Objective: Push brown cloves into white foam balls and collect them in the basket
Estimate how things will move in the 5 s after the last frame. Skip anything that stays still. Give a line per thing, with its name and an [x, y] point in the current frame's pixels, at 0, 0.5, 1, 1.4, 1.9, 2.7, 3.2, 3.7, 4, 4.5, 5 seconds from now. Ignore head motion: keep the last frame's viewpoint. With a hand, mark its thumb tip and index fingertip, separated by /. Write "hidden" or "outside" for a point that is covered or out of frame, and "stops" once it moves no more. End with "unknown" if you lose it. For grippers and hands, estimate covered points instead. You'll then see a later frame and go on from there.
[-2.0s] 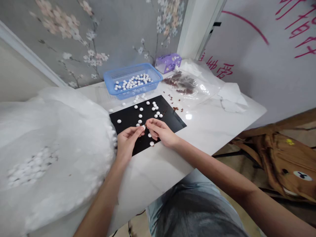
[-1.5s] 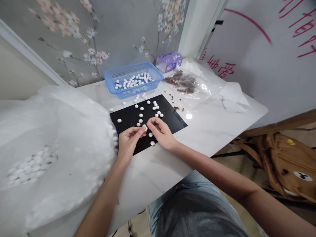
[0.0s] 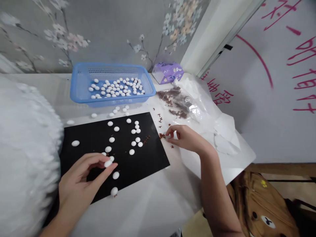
white foam ball: [108, 163] [112, 162] [110, 159] [128, 167] [129, 169] [128, 168] [128, 168] [128, 169] [126, 168] [124, 167] [122, 164]
brown clove: hidden hidden [166, 129] [137, 156] [129, 167] [128, 168] [127, 168] [127, 168] [126, 167] [124, 164] [122, 162]
left hand: [112, 164]/[107, 162] [115, 167]/[113, 161] [114, 165]/[109, 158] [128, 176]/[125, 165] [128, 177]/[127, 170] [127, 174]/[127, 169] [126, 174]/[125, 170] [126, 174]/[126, 169] [124, 172]/[125, 169] [121, 171]/[122, 169] [121, 170]/[119, 164]
right hand: [170, 139]/[167, 138] [172, 133]/[166, 135] [170, 130]/[169, 129] [144, 155]/[147, 150] [136, 169]/[135, 175] [136, 171]/[134, 182] [132, 174]/[131, 183] [131, 174]/[129, 179] [129, 175]/[132, 182] [128, 174]/[130, 180] [148, 147]/[148, 143]

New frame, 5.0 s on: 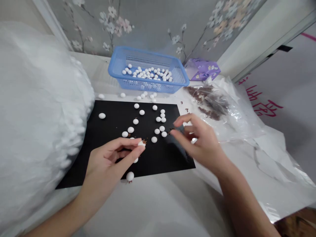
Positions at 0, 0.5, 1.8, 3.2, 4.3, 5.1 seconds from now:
white foam ball: [102, 116] [102, 116] [102, 116] [144, 146] [146, 152] [138, 142]
brown clove: hidden hidden [189, 116] [149, 149] [148, 151] [141, 143]
left hand: [143, 149]/[140, 143] [143, 151]/[144, 146] [109, 129]/[112, 118] [143, 152]/[145, 144] [144, 156]/[144, 155] [138, 146]/[138, 141]
right hand: [176, 133]/[177, 128] [201, 122]/[196, 122] [193, 120]/[190, 119] [153, 147]/[150, 151] [151, 151]/[152, 152] [199, 121]/[197, 122]

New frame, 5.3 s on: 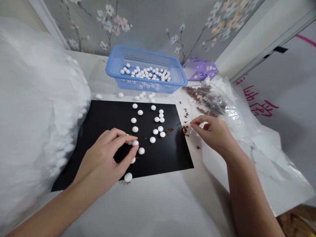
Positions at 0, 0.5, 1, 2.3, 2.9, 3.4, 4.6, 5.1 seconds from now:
white foam ball: [162, 134] [162, 134] [162, 134] [148, 157] [146, 152] [145, 151] stops
brown clove: hidden [187, 126] [185, 123] hidden [151, 150] [149, 151] [146, 146] [145, 146]
left hand: [137, 147]/[136, 142] [137, 151]/[137, 143] [131, 142]/[130, 134] [144, 160]/[149, 157] [146, 153]/[147, 150] [145, 154]/[146, 151] [143, 149]/[143, 151] [142, 149]/[143, 152]
right hand: [194, 125]/[192, 127] [188, 126]/[190, 130] [185, 121]/[187, 125] [156, 142]/[158, 150] [155, 147]/[155, 153] [151, 148]/[151, 152] [144, 159]/[146, 151] [144, 159]/[146, 156]

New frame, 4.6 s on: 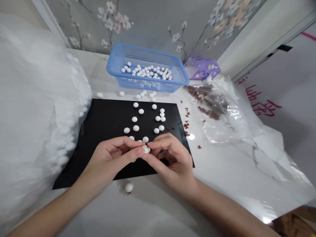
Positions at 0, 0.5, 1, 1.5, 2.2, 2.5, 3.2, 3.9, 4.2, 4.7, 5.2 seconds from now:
white foam ball: [145, 149] [145, 149] [145, 152] [145, 151] [141, 155] [141, 156] [144, 156] hidden hidden hidden hidden
white foam ball: [146, 140] [146, 140] [146, 140] [146, 140] [146, 140] [146, 140] [146, 140] [146, 140] [143, 141] [150, 154] [149, 153]
brown clove: [147, 145] [146, 145] [147, 146] [148, 147] [142, 150] hidden hidden hidden hidden hidden hidden
brown clove: hidden hidden hidden hidden hidden hidden [180, 125] [168, 130] [169, 130] [159, 141] [152, 149]
left hand: [144, 148]/[144, 150] [143, 148]/[144, 151] [144, 151]/[145, 154] [145, 153]/[142, 150] [144, 158]/[136, 155] [147, 158]/[139, 156] [144, 160]/[144, 147] [145, 162]/[154, 145] [138, 153]/[149, 147] [149, 159]/[151, 150] [150, 159]/[153, 152]
right hand: [144, 158]/[147, 150] [145, 158]/[147, 155] [145, 161]/[149, 159] [154, 158]/[150, 146] [188, 133]/[188, 134] [186, 132]/[188, 133] [185, 126]/[183, 126] [176, 133]/[171, 133] [176, 132]/[171, 133] [167, 148]/[164, 145] [160, 154]/[157, 156]

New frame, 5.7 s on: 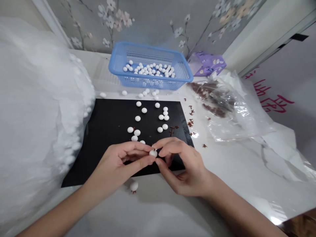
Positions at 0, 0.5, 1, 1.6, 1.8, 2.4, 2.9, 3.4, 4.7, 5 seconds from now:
white foam ball: [153, 153] [153, 154] [152, 154] [152, 155] [151, 155] [139, 147] hidden hidden hidden hidden
white foam ball: [160, 130] [160, 130] [160, 130] [160, 130] [160, 130] [160, 130] [160, 130] [158, 131] [148, 146] [143, 147]
brown clove: [155, 149] [154, 150] hidden hidden hidden [141, 142] hidden hidden hidden hidden
brown clove: hidden hidden hidden hidden hidden hidden [189, 123] hidden [165, 134] [164, 134]
left hand: [153, 158]/[155, 153] [154, 157]/[154, 157] [153, 158]/[154, 157] [154, 159]/[155, 158] [154, 159]/[154, 158] [136, 150]/[138, 146] [133, 148]/[139, 142] [136, 150]/[142, 146] [147, 157]/[149, 158] [144, 151]/[137, 158]
right hand: [161, 163]/[159, 159] [158, 161]/[164, 167] [158, 160]/[165, 169] [158, 160]/[166, 168] [157, 161]/[161, 168] [196, 123]/[193, 124] [195, 123]/[192, 125] [164, 143]/[160, 145] [167, 133]/[168, 137] [167, 135]/[167, 137]

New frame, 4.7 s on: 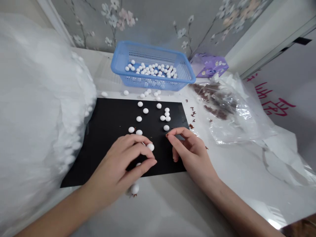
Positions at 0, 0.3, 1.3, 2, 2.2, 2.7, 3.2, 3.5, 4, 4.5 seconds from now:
white foam ball: [150, 147] [145, 148] [155, 155] [153, 153] [153, 153] [153, 153] [152, 153] [153, 153] [153, 155] [144, 141]
brown clove: [167, 136] [166, 136] [159, 150] [155, 149] [155, 148] [154, 148] [154, 150] hidden hidden hidden
left hand: [148, 159]/[150, 160] [146, 153]/[138, 159] [152, 160]/[153, 153] [151, 158]/[151, 156] [151, 157]/[150, 154] [153, 155]/[150, 155] [153, 156]/[151, 156] [153, 155]/[150, 156] [152, 159]/[150, 159] [143, 146]/[140, 143]
right hand: [169, 135]/[169, 138] [169, 136]/[169, 138] [164, 152]/[160, 151] [160, 159]/[157, 149] [158, 160]/[157, 150] [156, 158]/[155, 151] [156, 159]/[155, 151] [156, 159]/[154, 153] [157, 162]/[154, 159] [205, 115]/[201, 115]

